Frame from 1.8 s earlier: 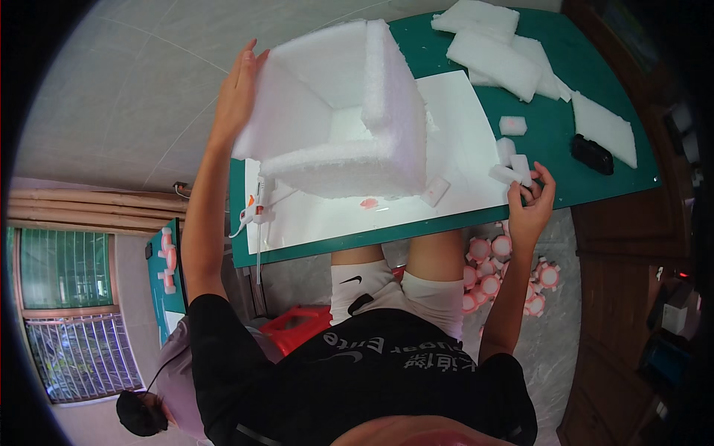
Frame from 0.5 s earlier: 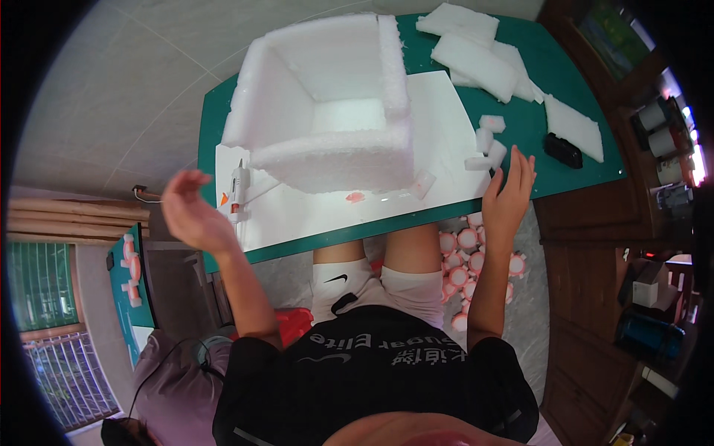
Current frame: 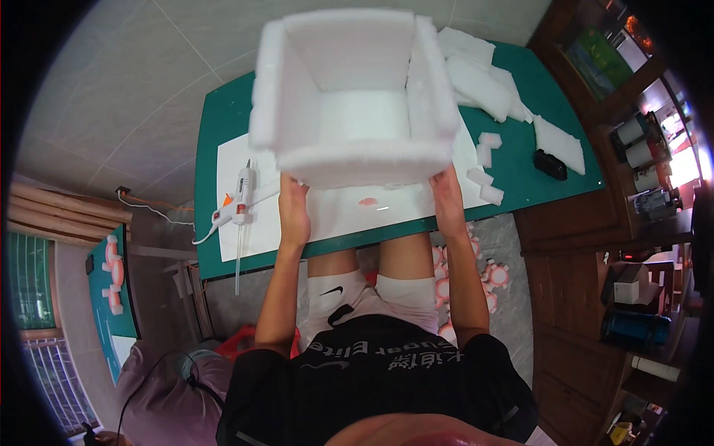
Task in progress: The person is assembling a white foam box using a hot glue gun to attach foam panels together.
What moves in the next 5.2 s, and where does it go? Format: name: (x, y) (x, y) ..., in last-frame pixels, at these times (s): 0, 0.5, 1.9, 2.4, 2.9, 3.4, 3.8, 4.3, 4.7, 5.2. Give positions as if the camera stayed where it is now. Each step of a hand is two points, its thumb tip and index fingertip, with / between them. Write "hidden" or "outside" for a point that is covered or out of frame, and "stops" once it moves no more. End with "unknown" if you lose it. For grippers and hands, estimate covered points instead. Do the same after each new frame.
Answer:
white foam box: (355, 100) (361, 139) (427, 112) (462, 128) (463, 87) (417, 87) (359, 20) (351, 29) stops
left hand: (288, 183)/(290, 156) (270, 202)/(260, 178) (438, 262)/(445, 219) (515, 287)/(531, 256) (490, 274)/(504, 219) (359, 146)/(328, 105) (322, 73)/(300, 45) (317, 150)/(314, 135) (401, 235)/(411, 212) (432, 290)/(422, 288)
right hand: (436, 176)/(432, 144) (462, 176)/(448, 151) (483, 161)/(465, 140) (492, 129)/(472, 108) (504, 141)/(487, 119) (466, 149)/(475, 127) (409, 67)/(424, 40) (430, 136)/(430, 113) (488, 221)/(488, 212) (508, 290)/(510, 283)

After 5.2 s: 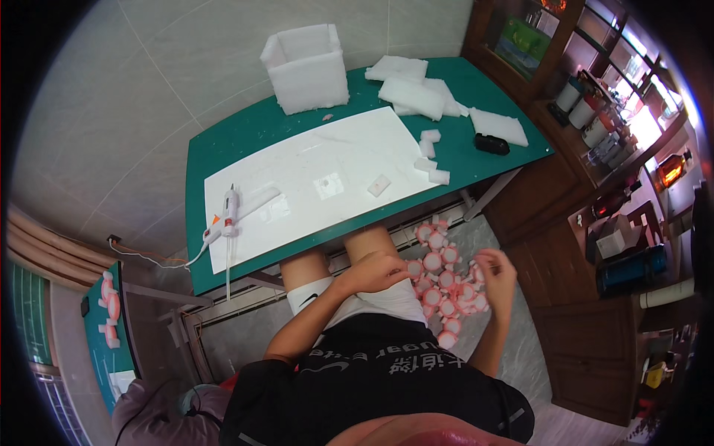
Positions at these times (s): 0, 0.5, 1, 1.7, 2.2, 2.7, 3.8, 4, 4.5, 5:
left hand: (407, 274)/(399, 275) (416, 283)/(419, 274) (380, 276)/(379, 275) (282, 288)/(280, 285) (312, 352)/(321, 356) (288, 391)/(294, 397) (252, 317)/(257, 319) (189, 321)/(178, 318) (140, 316)/(129, 313) (139, 315)/(124, 308)
right hand: (480, 260)/(481, 253) (416, 292)/(416, 251) (571, 266)/(566, 246) (434, 227)/(429, 222) (394, 270)/(391, 268) (393, 255)/(391, 254) (433, 265)/(434, 266) (435, 246)/(433, 249) (437, 264)/(434, 266) (423, 273)/(423, 275)

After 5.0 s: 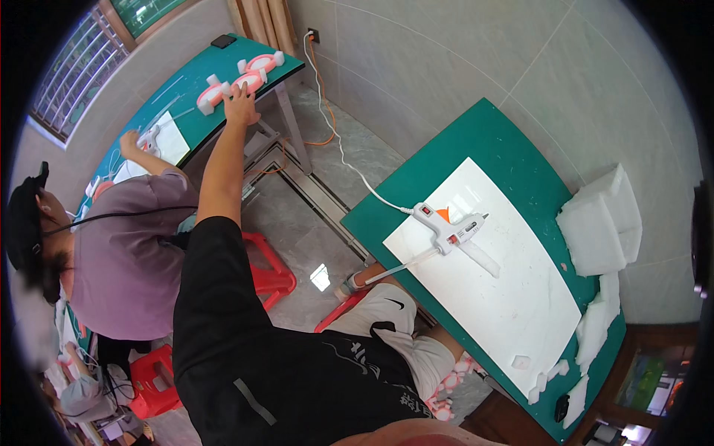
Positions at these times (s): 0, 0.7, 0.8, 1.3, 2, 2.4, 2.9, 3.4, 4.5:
white hot glue gun: (456, 233) (456, 233) (456, 233) (456, 233) (441, 219) (441, 210) (443, 206) stops
pink foam ring with white blocks: (249, 81) (417, 62) (502, 130) (532, 323) (520, 317) (519, 325) stops
long white foam strip: (480, 258) (480, 258) (480, 258) (480, 258) (480, 258) (480, 258) (480, 258) (508, 258) (563, 300)
left hand: (254, 119)/(250, 95) (381, 126)/(396, 86) (437, 189)/(472, 152) (465, 328)/(488, 322) (409, 219)/(438, 211) (421, 216)/(441, 207) (427, 218)/(443, 204) (428, 222)/(436, 209) (431, 223)/(437, 210)
right hand: (433, 376)/(431, 375) (438, 378)/(443, 374) (450, 381)/(455, 378) (496, 393)/(503, 385) (517, 319)/(536, 307) (519, 328)/(534, 311) (497, 262)/(510, 240) (513, 278)/(523, 265) (556, 308)/(568, 297)

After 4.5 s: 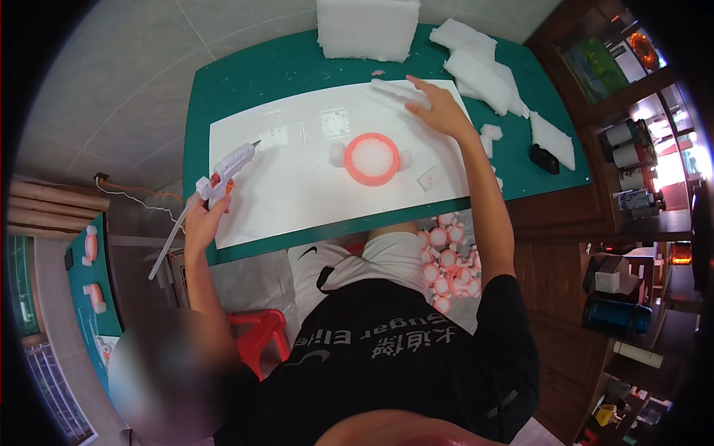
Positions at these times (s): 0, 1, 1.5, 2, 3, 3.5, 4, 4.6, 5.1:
white hot glue gun: (226, 171) (248, 191) (249, 196) (278, 198) (267, 197) (242, 177) (248, 176) stops
pink foam ring with white blocks: (371, 158) (359, 177) (354, 191) (337, 171) (332, 174) (334, 171) (331, 174) (338, 176) (329, 179)
left hand: (227, 198)/(225, 184) (244, 219)/(242, 204) (245, 226)/(245, 206) (275, 225)/(282, 211) (269, 227)/(269, 212) (240, 196)/(235, 181) (239, 206)/(238, 183) (319, 186)/(323, 163) unknown
right hand: (407, 105)/(409, 86) (371, 174)/(380, 146) (368, 185)/(370, 165) (356, 181)/(357, 160) (349, 183)/(352, 162) (351, 180)/(353, 160) (349, 183)/(350, 162) (371, 186)/(372, 154) (422, 187)/(427, 156)

